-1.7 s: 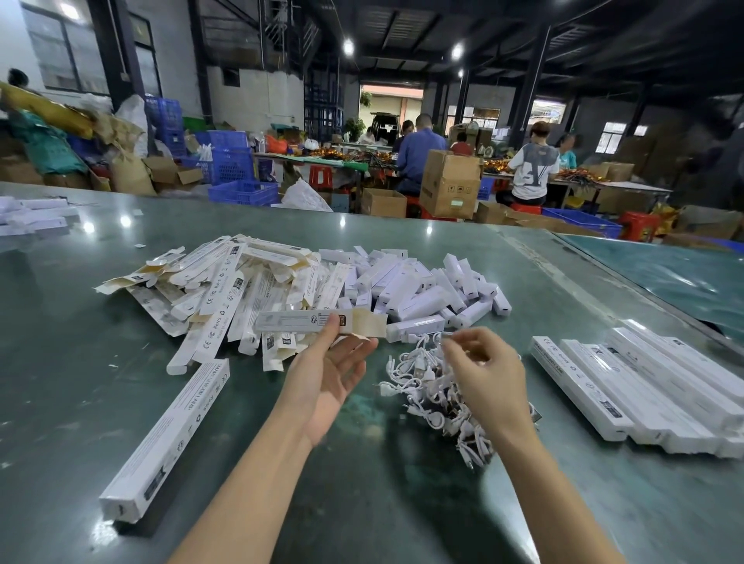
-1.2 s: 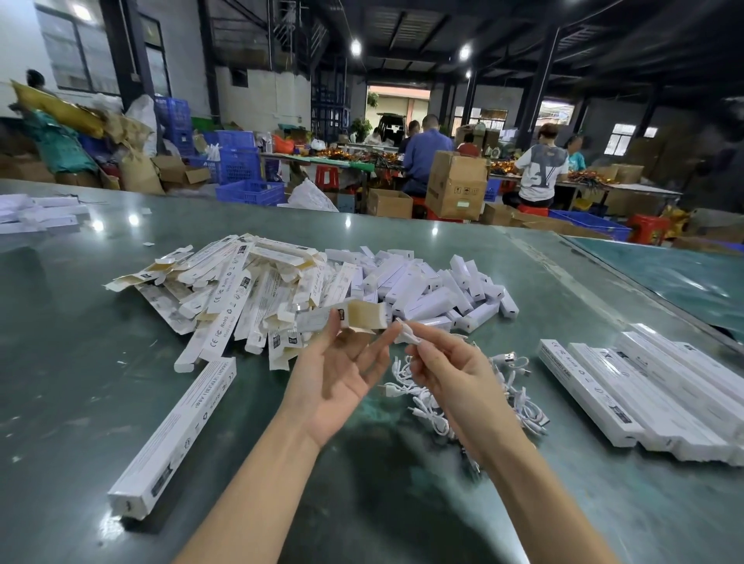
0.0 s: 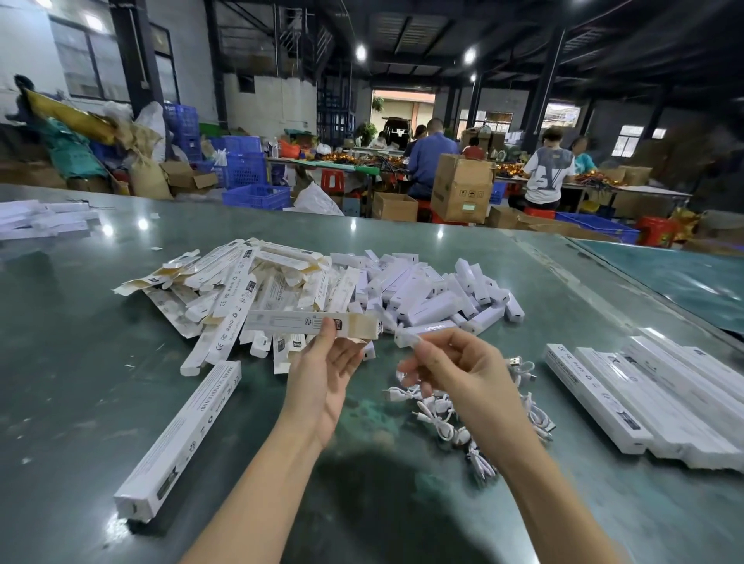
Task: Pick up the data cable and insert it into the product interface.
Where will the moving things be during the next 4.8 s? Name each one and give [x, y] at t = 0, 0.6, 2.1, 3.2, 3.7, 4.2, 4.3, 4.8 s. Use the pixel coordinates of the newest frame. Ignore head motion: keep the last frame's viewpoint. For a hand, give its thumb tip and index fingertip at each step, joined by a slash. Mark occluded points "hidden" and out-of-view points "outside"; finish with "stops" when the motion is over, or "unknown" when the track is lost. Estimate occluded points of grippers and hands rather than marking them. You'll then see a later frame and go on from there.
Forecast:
long white printed carton: [307, 323] [344, 319] [338, 328] [346, 340] [351, 344] stops
left hand: [335, 321]/[351, 324] [379, 332]/[390, 338] [364, 323]/[375, 317] [374, 331]/[386, 336] [378, 339]/[386, 342] [373, 335]/[388, 343] [376, 333]/[389, 344] [379, 331]/[393, 337]
right hand: [415, 344]/[412, 348] [408, 349]/[407, 358] [404, 351]/[401, 354] [404, 356]/[401, 357] [400, 360]/[392, 360] [402, 357]/[403, 346] [404, 357]/[406, 350] [413, 355]/[411, 358]

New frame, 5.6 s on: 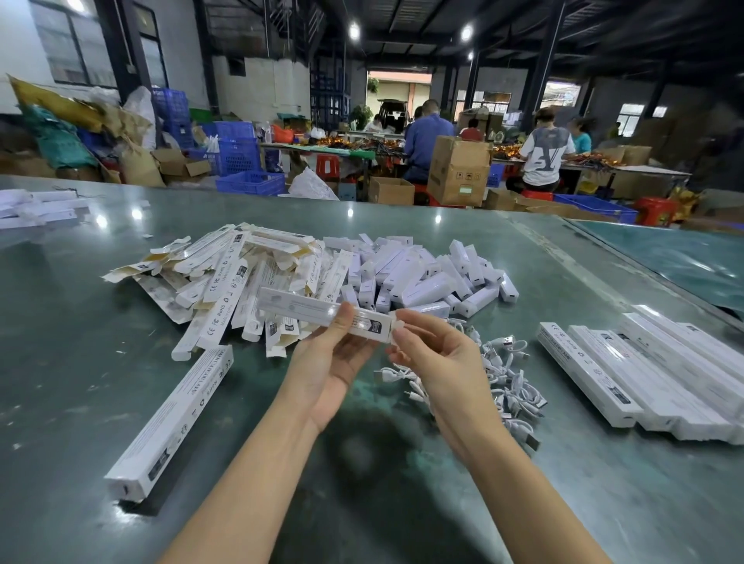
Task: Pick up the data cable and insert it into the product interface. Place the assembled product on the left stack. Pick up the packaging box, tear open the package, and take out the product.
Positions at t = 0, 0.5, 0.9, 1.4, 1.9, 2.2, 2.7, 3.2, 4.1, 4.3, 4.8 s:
long white printed carton: [327, 315] [336, 317] [336, 314] [247, 374] [183, 413] [189, 414] stops
long white printed carton: [335, 277] [335, 277] [335, 277] [335, 277] [335, 277] [335, 277] [328, 277] [311, 249] [359, 299] [379, 293] [342, 303]
left hand: [354, 306]/[363, 304] [362, 312]/[374, 311] [351, 312]/[353, 305] [273, 356]/[256, 355] [223, 388]/[220, 356] [326, 339]/[325, 317] [321, 324]/[324, 307] [239, 272]/[240, 266] [327, 253]/[322, 254] [351, 273]/[366, 280] [357, 300]/[377, 311]
right hand: [393, 329]/[393, 314] [392, 335]/[393, 325] [353, 388]/[347, 374] [383, 360]/[375, 345] [392, 358]/[387, 348] [387, 360]/[378, 350] [378, 361]/[370, 350] [391, 347]/[405, 294] [378, 342]/[390, 303] [396, 330]/[406, 309] [383, 346]/[397, 322]

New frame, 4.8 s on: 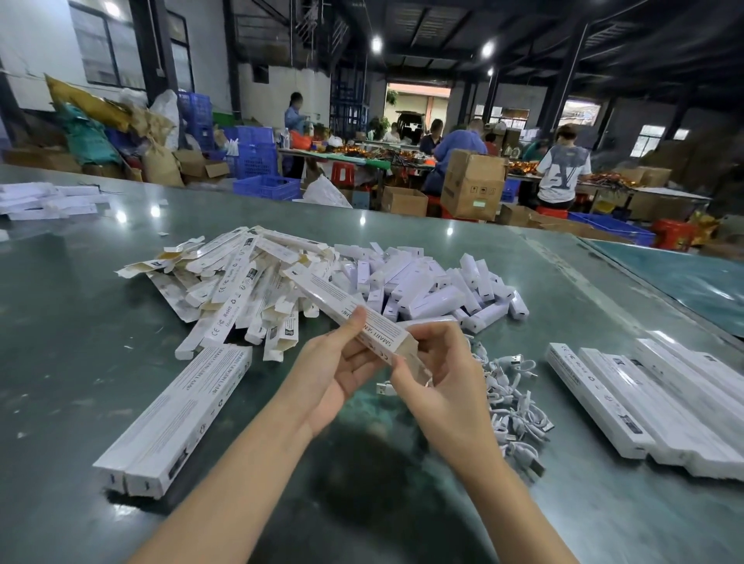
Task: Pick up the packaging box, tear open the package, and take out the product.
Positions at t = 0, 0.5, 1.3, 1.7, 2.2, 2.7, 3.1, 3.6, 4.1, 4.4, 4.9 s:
long white printed carton: [351, 313] [347, 314] [339, 306] [343, 314] [343, 312] [344, 312] [358, 300] [386, 307] [262, 303] [252, 305] [284, 311]
white plastic bar-shaped device: [363, 323] [363, 323] [363, 323] [363, 323] [363, 323] [363, 323] [363, 323] [363, 323] [363, 323] [362, 303] [400, 340]
left hand: [366, 309]/[386, 322] [367, 308]/[394, 319] [358, 311]/[384, 319] [362, 315]/[385, 323] [364, 316]/[389, 324] [368, 321]/[388, 323] [350, 322]/[348, 296] [363, 308]/[377, 341] [295, 302]/[299, 318] [287, 303]/[295, 314] [317, 306]/[327, 311]
right hand: [389, 357]/[405, 334] [410, 345]/[411, 336] [406, 347]/[398, 332] [407, 352]/[396, 337] [410, 354]/[399, 339] [409, 354]/[400, 341] [391, 347]/[429, 291] [406, 348]/[420, 318] [364, 319]/[391, 331] [382, 307]/[388, 318] [444, 330]/[426, 347]

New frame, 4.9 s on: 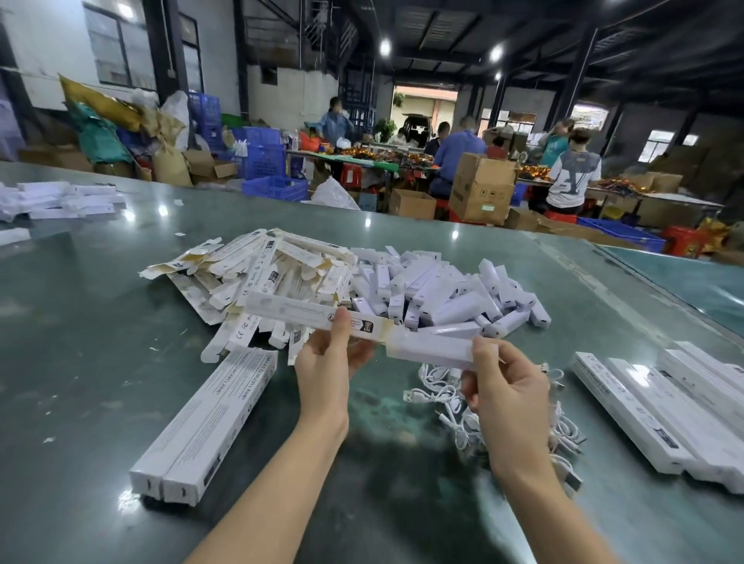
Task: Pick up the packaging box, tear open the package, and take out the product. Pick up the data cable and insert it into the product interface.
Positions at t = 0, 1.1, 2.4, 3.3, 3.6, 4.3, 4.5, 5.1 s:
long white printed carton: [316, 316] [360, 327] [359, 327] [383, 330] [396, 336] [395, 317] [398, 319] [391, 330]
white plastic bar-shaped device: [436, 349] [451, 337] hidden hidden hidden hidden hidden hidden
coiled white USB cable: hidden hidden hidden [481, 353] [437, 379] [420, 349] [424, 352] [446, 354]
left hand: [345, 311]/[354, 316] [391, 328]/[392, 321] [375, 320]/[384, 336] [395, 320]/[415, 337] [404, 323]/[433, 335] [382, 306]/[406, 323] [382, 308]/[428, 329] [393, 315]/[422, 331]
right hand: [478, 338]/[460, 356] [451, 335]/[458, 305] [538, 380]/[549, 399] [477, 345]/[474, 340] [438, 368]/[438, 362] [434, 349]/[427, 358] [433, 347]/[416, 350] [462, 343]/[472, 346]

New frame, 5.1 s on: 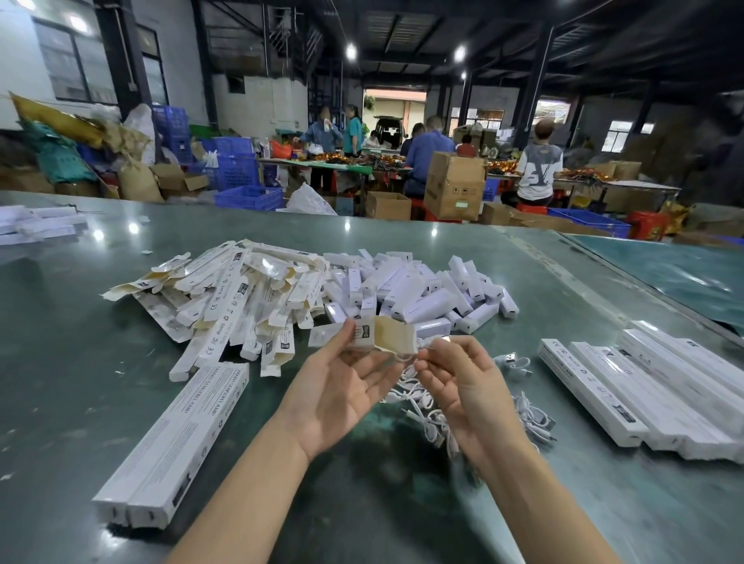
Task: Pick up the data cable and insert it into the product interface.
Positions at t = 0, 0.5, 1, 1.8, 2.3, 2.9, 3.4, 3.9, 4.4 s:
long white printed carton: [358, 334] [372, 345] [353, 343] [326, 323] [333, 330] [345, 334] [335, 334] stops
coiled white USB cable: [413, 354] [445, 346] [428, 348] [401, 314] [402, 344] hidden hidden hidden hidden
left hand: [357, 319]/[390, 333] [383, 335]/[408, 344] [366, 332]/[386, 350] [322, 314]/[353, 320] [350, 325]/[367, 331] [371, 339]/[387, 335] [351, 322]/[366, 317] [359, 330]/[370, 327] [350, 327]/[360, 330]
right hand: [427, 341]/[437, 344] [445, 349]/[454, 359] [421, 356]/[426, 366] [417, 330]/[420, 339] [403, 355]/[405, 363] [401, 356]/[402, 354] [407, 356]/[406, 360] [400, 362]/[399, 367] [396, 370]/[388, 349]

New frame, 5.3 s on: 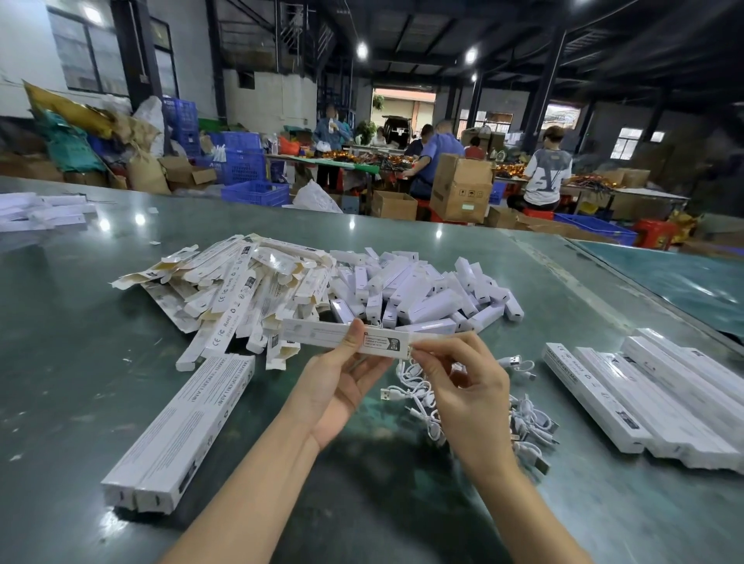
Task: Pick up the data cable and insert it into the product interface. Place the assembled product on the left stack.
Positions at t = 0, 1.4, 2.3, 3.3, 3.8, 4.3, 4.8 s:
long white printed carton: [346, 338] [352, 335] [339, 349] [213, 435] [147, 447] [146, 462] [146, 462]
long white printed carton: hidden hidden hidden [277, 336] [277, 336] [277, 336] [312, 251]
left hand: [363, 326]/[378, 332] [366, 330]/[373, 328] [351, 323]/[349, 326] [252, 392]/[251, 351] [194, 405]/[200, 368] [312, 370]/[304, 351] [283, 241]/[287, 226]
right hand: [413, 352]/[409, 344] [408, 368]/[404, 351] [348, 403]/[345, 385] [381, 385]/[374, 365] [381, 385]/[373, 367] [376, 387]/[370, 369] [378, 382]/[374, 351]

